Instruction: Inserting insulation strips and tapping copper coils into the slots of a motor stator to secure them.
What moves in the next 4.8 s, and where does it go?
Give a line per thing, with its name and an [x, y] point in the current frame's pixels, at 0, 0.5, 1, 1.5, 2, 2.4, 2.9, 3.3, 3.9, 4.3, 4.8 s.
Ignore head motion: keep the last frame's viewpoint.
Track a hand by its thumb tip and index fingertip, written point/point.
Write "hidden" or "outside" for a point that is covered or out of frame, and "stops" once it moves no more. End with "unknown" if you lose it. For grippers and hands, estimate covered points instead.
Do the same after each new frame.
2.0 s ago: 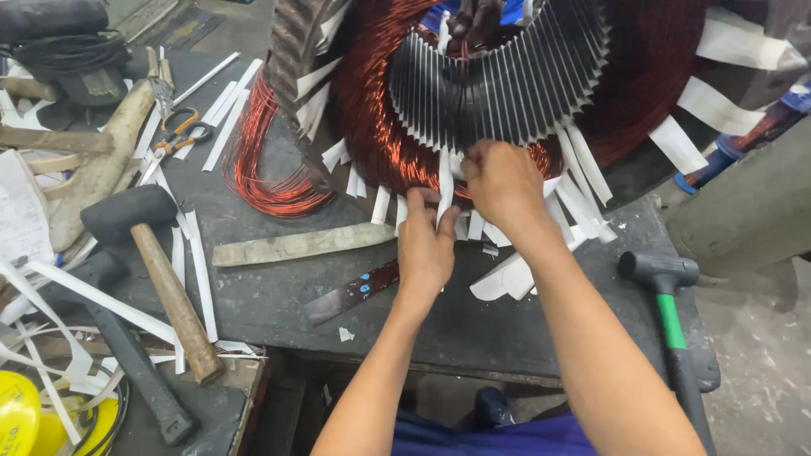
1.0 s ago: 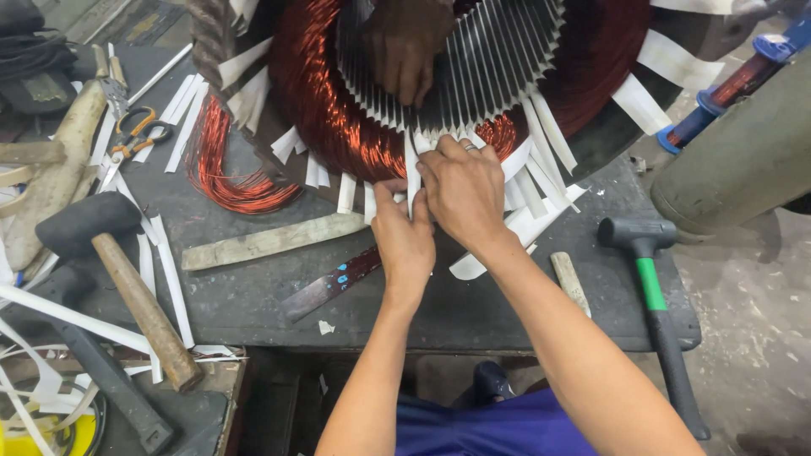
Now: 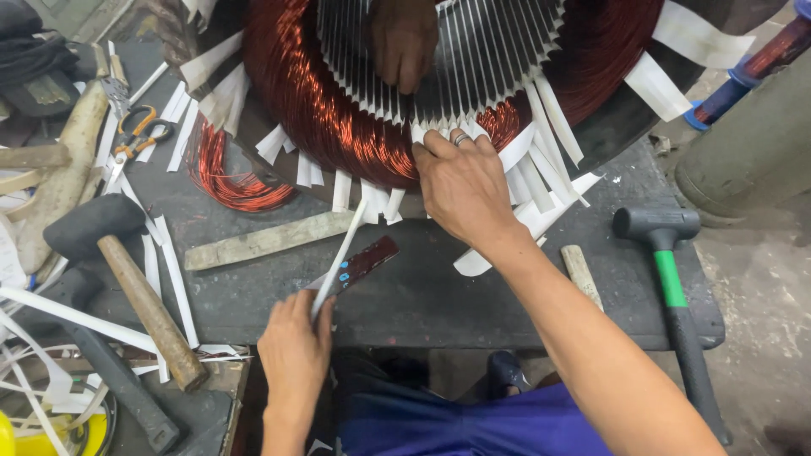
long white insulation strip: [338, 260] [362, 271] [384, 264] stops
short folded white insulation piece: hidden hidden [532, 246] [532, 246] [532, 246] [532, 246] [532, 246] [532, 246] [512, 235] [495, 226] [468, 212]
left hand: [331, 302]/[317, 306] [372, 285]/[374, 270] [407, 183]/[412, 137] [408, 162]/[413, 142] [421, 168]/[412, 145] [409, 163]/[414, 147] [425, 158]/[416, 155] [419, 163]/[415, 159] [420, 178]/[414, 156] [421, 171]/[416, 153] [409, 166]/[416, 160]
right hand: [431, 162]/[425, 161] [422, 172]/[415, 155] [423, 173]/[422, 162] [426, 176]/[422, 164] [558, 266]/[539, 257] [565, 279]/[594, 249] [585, 279]/[585, 252] [455, 257]/[449, 244] [505, 263]/[495, 251] [523, 257]/[525, 259] [449, 217]/[443, 199]

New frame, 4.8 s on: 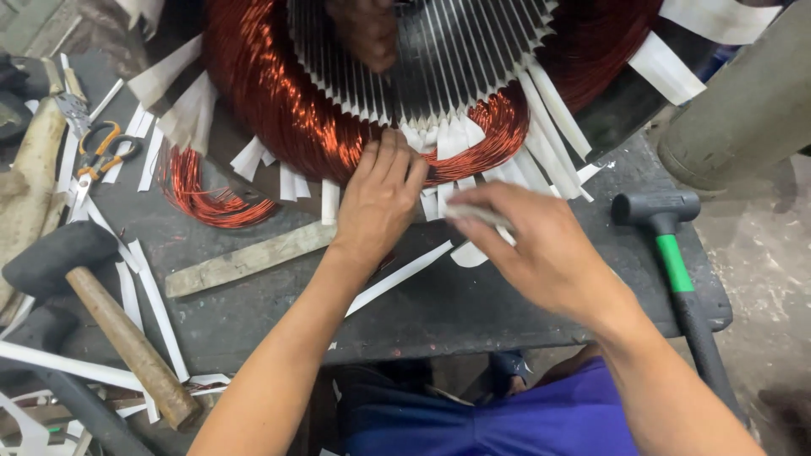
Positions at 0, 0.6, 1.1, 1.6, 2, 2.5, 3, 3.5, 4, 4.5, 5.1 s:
short folded white insulation piece: [474, 214] [402, 126] [407, 130] [412, 134] [410, 133] [410, 136] [409, 139] [412, 140] [393, 128] [393, 125] hidden
right hand: [457, 224]/[448, 203] [399, 111]/[404, 125] [396, 118]/[397, 123] [407, 117]/[402, 118] [427, 128]/[414, 129] [408, 132]/[417, 137] [401, 142]/[382, 125] [401, 139]/[387, 127] [405, 160]/[385, 127] [402, 156]/[394, 142] [401, 145]/[396, 129]

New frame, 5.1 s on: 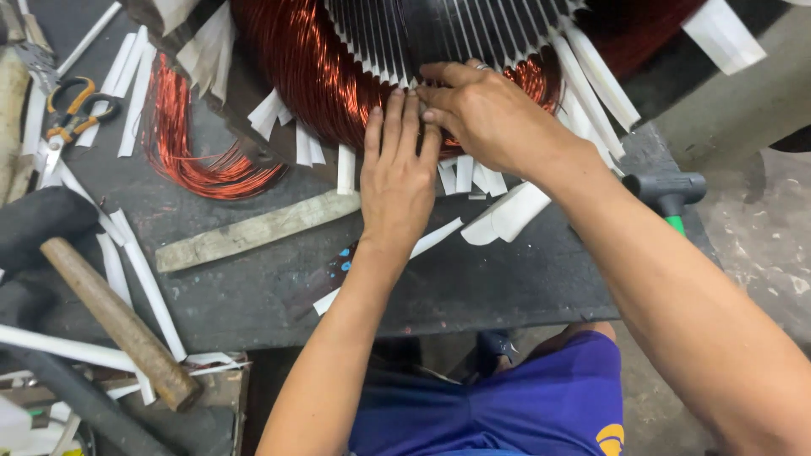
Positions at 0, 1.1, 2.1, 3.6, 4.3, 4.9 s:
left hand: [423, 144]/[430, 118] [446, 116]/[433, 95] [434, 115]/[433, 90] [429, 118]/[429, 87] [427, 127]/[432, 93] [440, 126]/[436, 100]
right hand: [426, 111]/[418, 94] [441, 139]/[443, 123] [458, 142]/[444, 116] [458, 143]/[445, 120] stops

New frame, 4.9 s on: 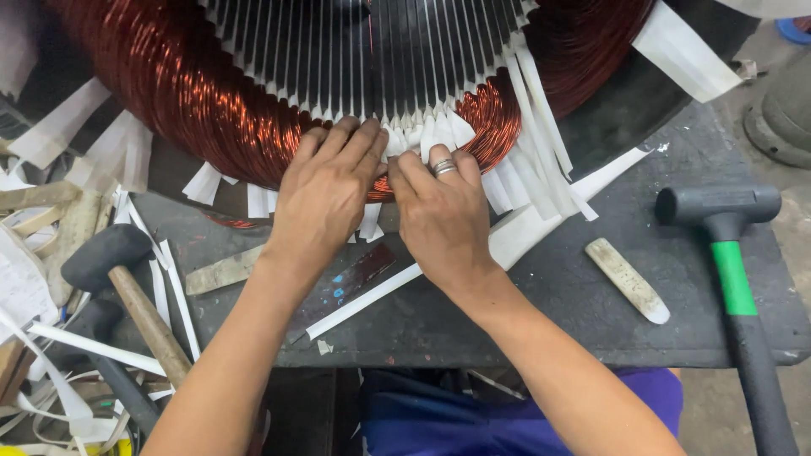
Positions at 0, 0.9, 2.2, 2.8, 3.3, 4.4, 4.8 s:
left hand: [387, 166]/[385, 137] [384, 161]/[384, 134] [249, 398]/[231, 380] [233, 392]/[215, 372] [212, 380]/[212, 354] [402, 223]/[416, 186] [400, 222]/[414, 178]
right hand: [400, 181]/[391, 165] [397, 171]/[400, 167] [402, 168]/[397, 172] [390, 167]/[402, 172] [394, 174]/[393, 151] [375, 151]/[396, 158] [376, 141]/[398, 161]

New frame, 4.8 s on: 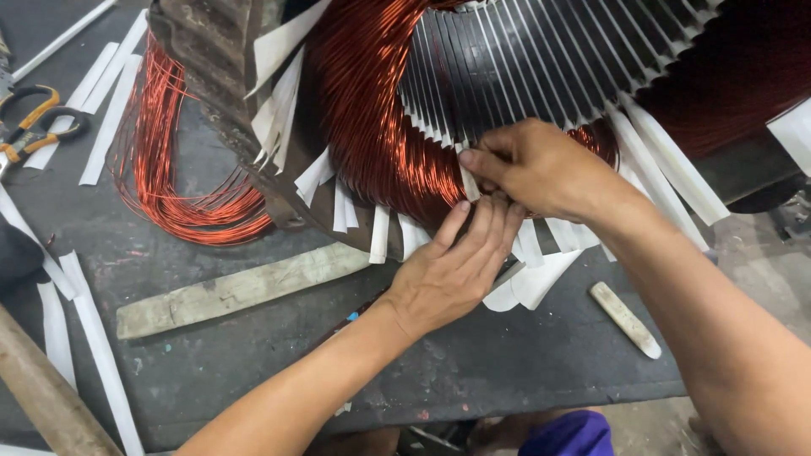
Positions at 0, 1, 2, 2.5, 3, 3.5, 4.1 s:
left hand: [499, 256]/[518, 211] [495, 253]/[503, 231] [491, 245]/[503, 220] [501, 244]/[519, 191] [500, 236]/[519, 188] [490, 227]/[510, 195] [496, 228]/[510, 197]
right hand: [468, 167]/[479, 192] [455, 154]/[459, 147] [458, 148]/[455, 151] [518, 229]/[535, 207] [521, 215]/[530, 204] [520, 209]/[526, 193] [530, 203]/[525, 198]

